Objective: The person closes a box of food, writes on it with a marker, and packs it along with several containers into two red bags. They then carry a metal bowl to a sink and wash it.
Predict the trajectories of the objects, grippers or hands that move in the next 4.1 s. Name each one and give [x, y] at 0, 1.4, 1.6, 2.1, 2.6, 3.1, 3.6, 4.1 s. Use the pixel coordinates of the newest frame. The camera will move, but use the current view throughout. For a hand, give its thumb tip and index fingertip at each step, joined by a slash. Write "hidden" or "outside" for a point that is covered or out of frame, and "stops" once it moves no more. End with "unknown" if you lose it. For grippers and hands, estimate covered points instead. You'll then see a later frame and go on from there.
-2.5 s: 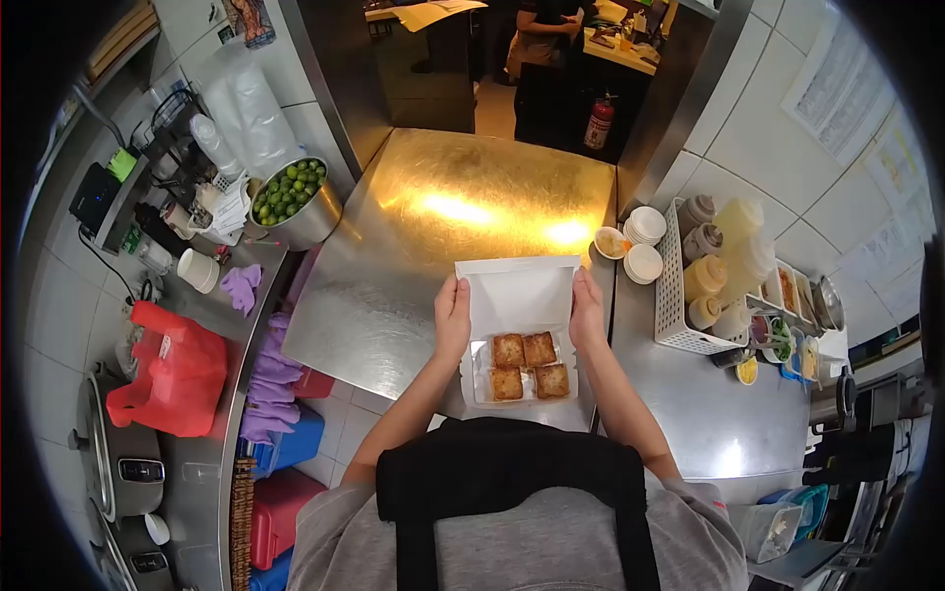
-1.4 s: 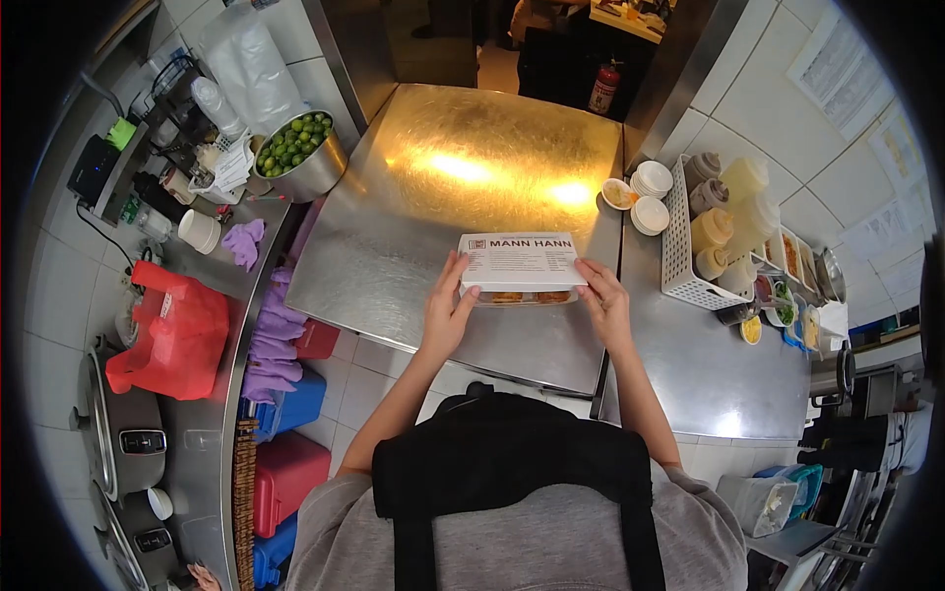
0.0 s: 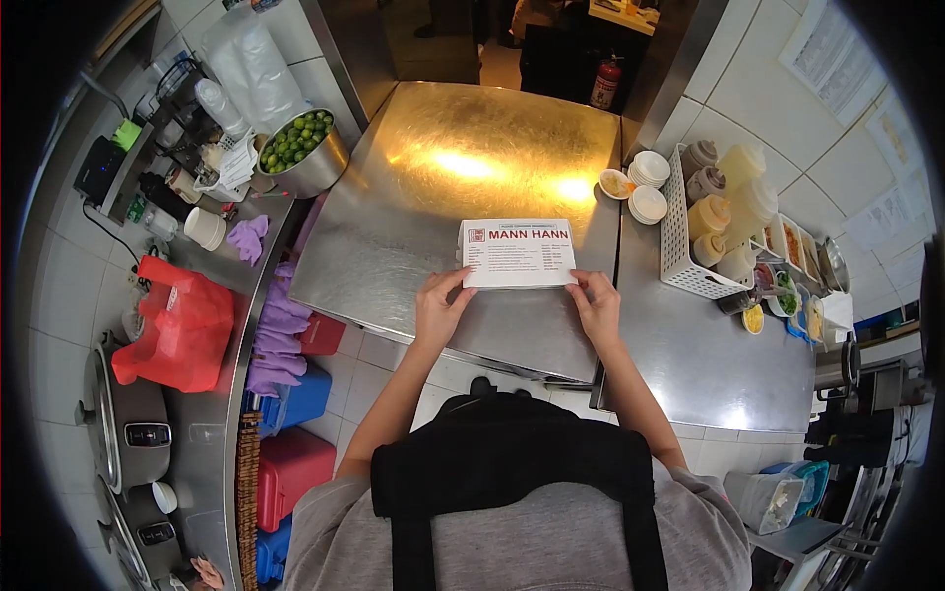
white Mann Hann takeout box: [518, 254] [259, 370] [205, 416] [179, 471] [210, 470] [210, 474] [228, 485] [212, 478]
left hand: [472, 290]/[467, 269] [250, 407]/[252, 392] [217, 453]/[213, 438] [184, 510]/[182, 505] [210, 494]/[217, 503] [210, 498]/[215, 503] [234, 507]/[242, 521] [224, 493]/[230, 512]
right hand: [570, 286]/[576, 274] [291, 335]/[270, 304] [216, 376]/[198, 363] [100, 222]/[100, 222] [125, 115]/[134, 112] [128, 115]/[132, 116] [118, 134]/[120, 131] [210, 457]/[196, 444]

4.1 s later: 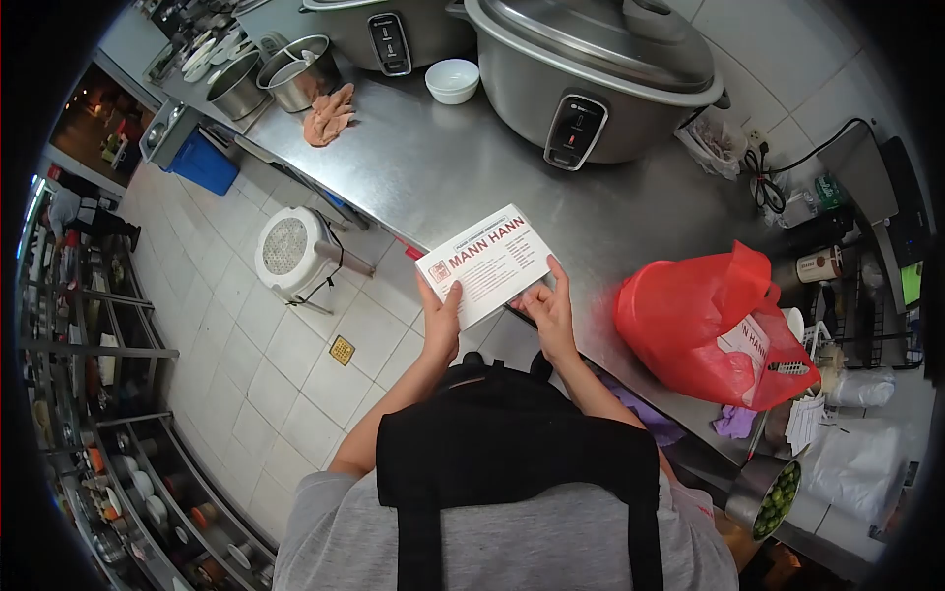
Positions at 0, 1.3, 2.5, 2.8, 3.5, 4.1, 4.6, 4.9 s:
white Mann Hann takeout box: [486, 266] [483, 263] [465, 250] [462, 251] [477, 241] [519, 217] [527, 233] [517, 232]
left hand: [459, 283]/[424, 261] [455, 276]/[431, 253] [458, 262]/[441, 253] [482, 284]/[466, 276] [493, 280]/[486, 260] [543, 263]/[520, 239] [552, 275]/[527, 253] [538, 274]/[519, 253]
right hand: [523, 294]/[546, 257] [517, 286]/[567, 244] [518, 272]/[533, 239] [504, 275]/[521, 238] [528, 261]/[546, 224] unknown

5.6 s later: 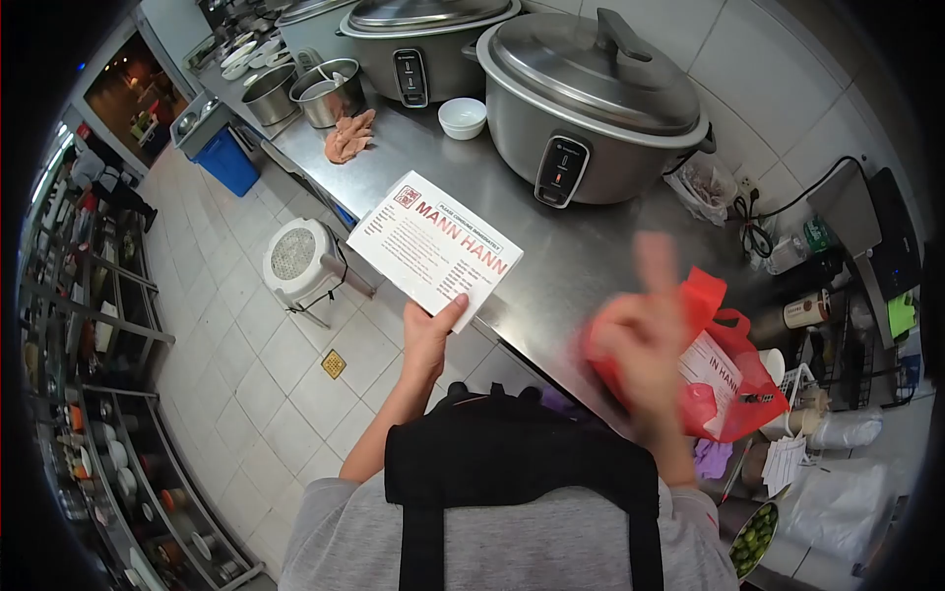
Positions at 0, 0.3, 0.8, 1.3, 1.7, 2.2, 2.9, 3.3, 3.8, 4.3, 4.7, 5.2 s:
white Mann Hann takeout box: [434, 250] [432, 252] [428, 252] [484, 278] [515, 274] [517, 239] [510, 268] [514, 265] [481, 302] [455, 241] stops
left hand: [460, 294]/[451, 277] [463, 300]/[453, 283] [459, 303]/[448, 285] [453, 325]/[462, 294] [432, 287]/[468, 274] [468, 258]/[485, 246] [479, 286]/[477, 277] [481, 284]/[479, 271] [438, 299]/[446, 281] [435, 264]/[397, 251] [450, 267]/[415, 249] [467, 284]/[468, 266]
right hand: [608, 322]/[644, 245] [495, 293]/[528, 248] [490, 293]/[527, 250] [548, 303]/[562, 254] [586, 282]/[594, 250] [924, 324]/[927, 317] [920, 321]/[917, 321] [904, 329]/[905, 336] [691, 378]/[671, 346] [530, 311]/[549, 284] [492, 279]/[512, 255] [489, 278]/[511, 256]

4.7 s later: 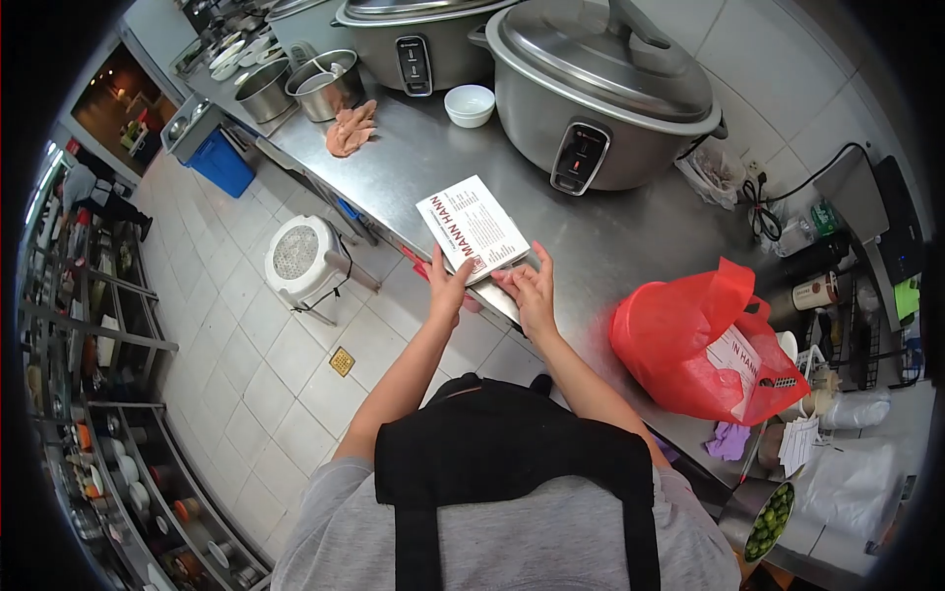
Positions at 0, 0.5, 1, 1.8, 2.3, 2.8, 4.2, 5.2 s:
white Mann Hann takeout box: [472, 230] [467, 228] [467, 228] [452, 238] [472, 268] [509, 257] [509, 257] [510, 249]
blue marker: hidden hidden hidden hidden hidden hidden [909, 261] [555, 231]
left hand: [469, 259]/[429, 242] [489, 276]/[489, 257] [488, 274]/[495, 246] [441, 269]/[418, 250] [451, 241]/[440, 223] [481, 251]/[467, 226] [543, 238]/[542, 187] [473, 218]/[461, 197]
right hand: [515, 270]/[532, 244] [511, 268]/[531, 245] [502, 262]/[529, 243] [483, 286]/[495, 274] [851, 359]/[849, 349] [875, 235]/[879, 231] [913, 268]/[915, 267] [559, 207]/[533, 222]

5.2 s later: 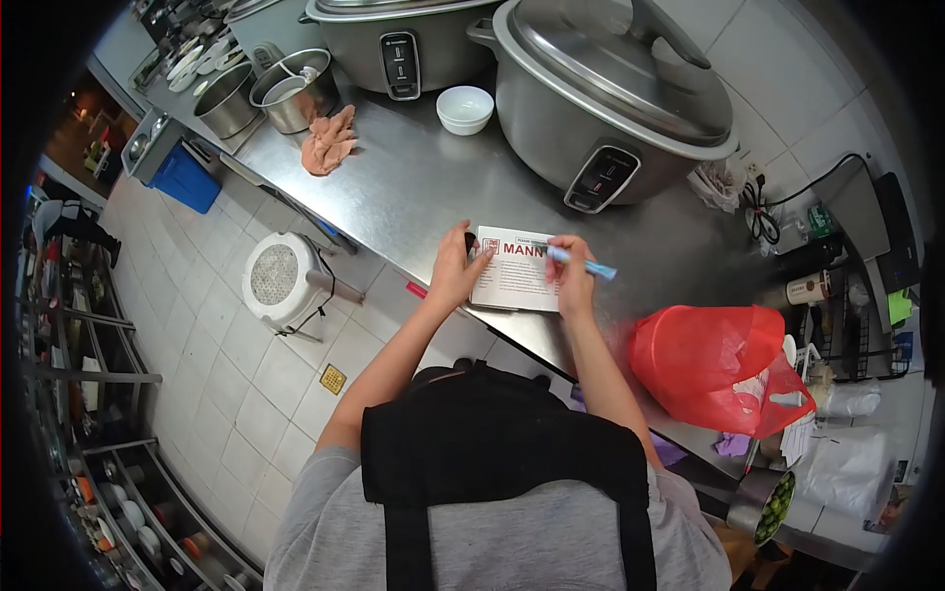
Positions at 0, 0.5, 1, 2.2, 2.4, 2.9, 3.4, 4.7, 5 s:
white Mann Hann takeout box: [517, 269] [517, 269] [517, 270] [522, 269] [525, 269] [528, 268] [528, 268] [549, 267] [824, 341]
blue marker: [580, 263] [556, 256] [560, 254] [583, 250] [586, 247] [698, 310] [849, 374] hidden hidden
left hand: [486, 248]/[470, 224] [489, 249]/[476, 232] [490, 250]/[476, 233] [489, 251]/[478, 235] [490, 250]/[477, 235] [663, 332]/[661, 315] [833, 388]/[861, 336] [495, 259]/[482, 240] [749, 351]/[732, 213]
right hand: [585, 238]/[555, 252] [528, 245]/[542, 256] [538, 242]/[546, 254] [562, 241]/[570, 253] [564, 239]/[572, 252] [670, 302]/[685, 309] [846, 390]/[856, 376] [584, 293]/[587, 273] [814, 407]/[845, 355]

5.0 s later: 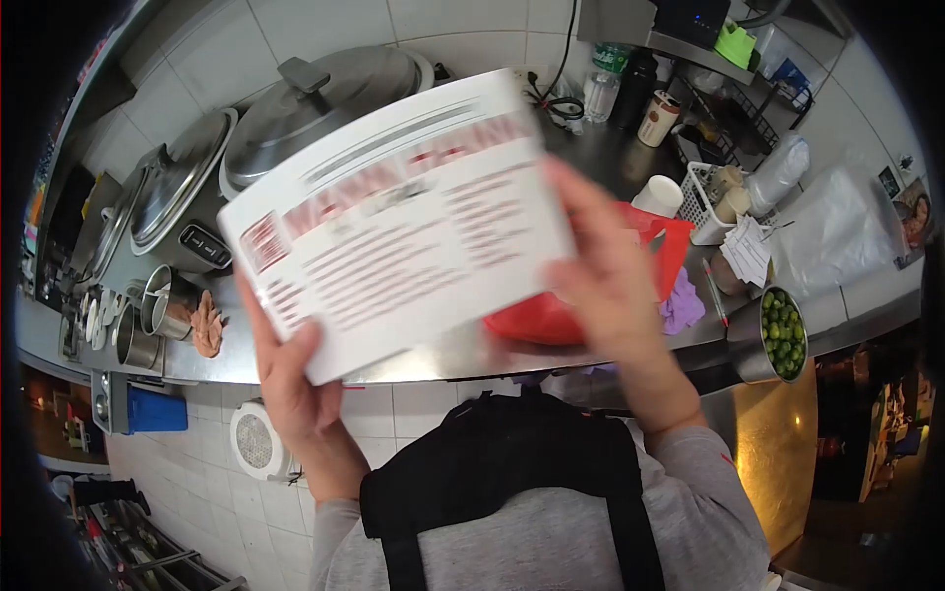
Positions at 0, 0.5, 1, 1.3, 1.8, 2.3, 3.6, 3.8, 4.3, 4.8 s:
white Mann Hann takeout box: [396, 225] [568, 267] [609, 241] [611, 256] [597, 254] [595, 246] [635, 247] [644, 247] [651, 252] [651, 252]
red tote bag: [591, 288] [622, 272] [587, 280] [580, 272] [566, 280] [565, 272] [587, 273] [587, 273] [598, 276] [596, 273]
left hand: [308, 322]/[264, 240] [521, 266]/[497, 208] [561, 263]/[535, 228] [513, 276]/[492, 242] [503, 245]/[506, 242] [628, 291]/[640, 264] [539, 178]/[577, 193] [504, 182]/[546, 195] [554, 181]/[586, 186] [523, 168]/[558, 179]
right hand: [545, 265]/[544, 169] [685, 250]/[701, 218] [686, 247]/[690, 215] [676, 222]/[671, 192] [626, 308]/[613, 258] [617, 304]/[606, 268] [571, 266]/[571, 263] [584, 279]/[586, 274] [567, 264]/[553, 248] [579, 266]/[559, 253]

